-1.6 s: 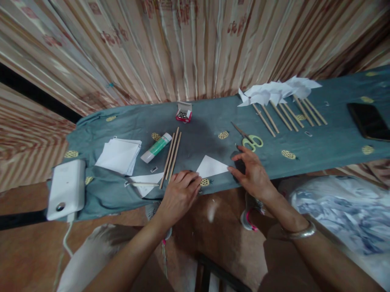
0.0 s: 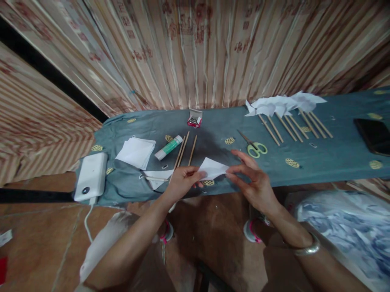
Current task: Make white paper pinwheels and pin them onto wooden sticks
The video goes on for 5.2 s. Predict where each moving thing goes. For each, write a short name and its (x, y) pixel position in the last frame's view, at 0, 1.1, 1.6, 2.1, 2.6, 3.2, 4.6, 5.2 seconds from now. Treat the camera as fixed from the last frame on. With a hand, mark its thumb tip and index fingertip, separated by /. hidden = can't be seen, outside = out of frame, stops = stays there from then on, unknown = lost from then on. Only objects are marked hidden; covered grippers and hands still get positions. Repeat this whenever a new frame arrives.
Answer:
creased white paper square: (212, 169) (201, 144) (194, 139) (196, 140) (198, 141) (198, 142) (203, 146) (204, 146)
green-handled scissors: (253, 146) (234, 159) (222, 174) (217, 177) stops
left hand: (208, 173)/(206, 175) (196, 144)/(194, 145) (189, 140)/(188, 141) (190, 142)/(189, 143) (192, 143)/(191, 143) (193, 143)/(191, 144) (198, 147)/(197, 147) (199, 148)/(198, 148)
right hand: (229, 174)/(226, 174) (237, 163)/(236, 157) (227, 178)/(216, 169) (218, 188)/(211, 174) (216, 184)/(210, 173) stops

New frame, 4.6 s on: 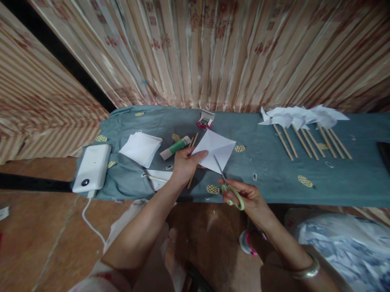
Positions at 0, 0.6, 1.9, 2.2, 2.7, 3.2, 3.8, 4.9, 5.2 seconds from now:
creased white paper square: (214, 151) (214, 151) (215, 152) (215, 152) (204, 143) (225, 170) (233, 158) (209, 148) (210, 148)
green-handled scissors: (227, 186) (227, 185) (228, 185) (228, 186) (236, 187) (265, 162) (257, 159) (225, 191) (226, 191)
left hand: (209, 152)/(207, 151) (210, 153)/(208, 152) (211, 153)/(208, 152) (210, 154)/(208, 152) (200, 145)/(198, 145) (219, 168)/(215, 169) (223, 157)/(223, 154) (212, 153)/(207, 153) (212, 153)/(208, 152)
right hand: (223, 193)/(218, 182) (224, 193)/(219, 182) (224, 193)/(220, 182) (224, 194)/(220, 183) (232, 190)/(224, 184) (251, 172)/(256, 156) (243, 166)/(248, 156) (220, 201)/(212, 192) (221, 197)/(213, 191)

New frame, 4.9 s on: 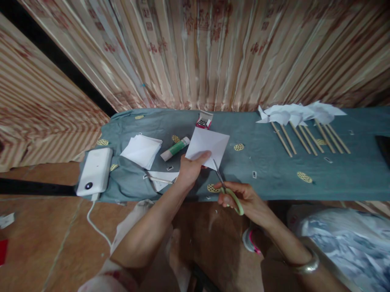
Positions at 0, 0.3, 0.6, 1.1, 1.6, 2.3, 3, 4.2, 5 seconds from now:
green-handled scissors: (225, 189) (227, 189) (226, 188) (226, 187) (226, 186) (228, 186) (228, 185) (228, 184) (243, 176)
left hand: (211, 153)/(207, 153) (211, 152)/(207, 152) (212, 153)/(208, 153) (212, 153)/(208, 151) (212, 153)/(208, 151) (215, 160)/(212, 159) (216, 162)/(213, 159) (216, 159)/(212, 159) (208, 152)/(204, 149)
right hand: (220, 199)/(213, 190) (222, 195)/(214, 189) (222, 194)/(214, 189) (221, 197)/(215, 189) (220, 198)/(215, 189) (221, 196)/(217, 188) (221, 194)/(217, 187) (219, 194)/(217, 188) (234, 182)/(231, 176)

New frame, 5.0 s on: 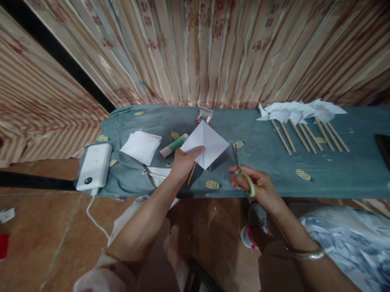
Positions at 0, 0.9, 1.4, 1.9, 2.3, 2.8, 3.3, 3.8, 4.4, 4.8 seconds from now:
creased white paper square: (205, 144) (233, 164) (238, 160) (248, 149) (223, 153) (197, 138) (200, 139) (201, 141) (199, 140) (202, 143)
green-handled scissors: (241, 172) (262, 152) (270, 150) (282, 147) (253, 149) (223, 176) (218, 178) (217, 177) stops
left hand: (207, 149)/(203, 146) (227, 169)/(224, 171) (220, 165)/(215, 173) (216, 159)/(217, 161) (223, 154)/(222, 151) (194, 139)/(197, 137) (197, 139)/(201, 139) (196, 140)/(201, 139) (195, 141)/(200, 138) (198, 142)/(203, 140)
right hand: (232, 178)/(229, 172) (245, 157)/(251, 149) (251, 154)/(258, 147) (260, 148)/(267, 144) (237, 149)/(241, 147) (218, 178)/(212, 175) (211, 185)/(207, 181) stops

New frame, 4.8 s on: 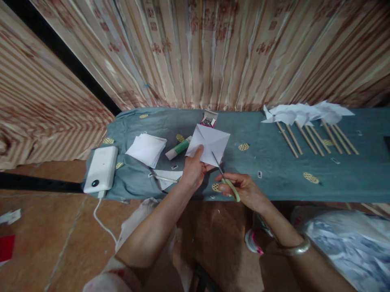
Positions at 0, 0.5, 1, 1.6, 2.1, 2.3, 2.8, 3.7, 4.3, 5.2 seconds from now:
creased white paper square: (208, 145) (210, 146) (211, 147) (210, 147) (209, 147) (204, 144) (225, 161) (231, 172) (238, 172) (244, 152)
green-handled scissors: (225, 178) (225, 178) (226, 178) (225, 178) (224, 178) (228, 181) (266, 159) (259, 167) (266, 167) (271, 158)
left hand: (205, 145)/(209, 142) (207, 145)/(210, 143) (208, 146)/(211, 145) (209, 146)/(210, 144) (206, 147)/(209, 146) (200, 145)/(203, 142) (223, 159)/(221, 156) (232, 171)/(226, 166) (220, 168)/(217, 169) (218, 154)/(222, 160)
right hand: (217, 188)/(217, 184) (217, 189)/(216, 183) (218, 188)/(217, 182) (217, 187)/(217, 183) (216, 190)/(217, 183) (221, 193)/(220, 189) (249, 161)/(250, 156) (243, 176)/(244, 165) (249, 172)/(250, 164) (254, 159)/(258, 155)

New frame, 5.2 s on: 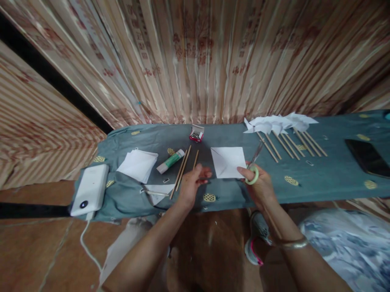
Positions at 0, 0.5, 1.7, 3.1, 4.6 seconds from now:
creased white paper square: (229, 162) (215, 163) (201, 155) (200, 156) (205, 160)
green-handled scissors: (252, 166) (233, 171) (217, 194) (217, 193) (219, 191)
left hand: (205, 166)/(210, 171) (217, 168)/(217, 169) (204, 164)/(200, 161) (204, 164)/(200, 161) (208, 168)/(205, 164)
right hand: (238, 168)/(242, 164) (219, 174)/(222, 168) (210, 199)/(210, 203) (209, 201)/(210, 201) (209, 200)/(211, 198)

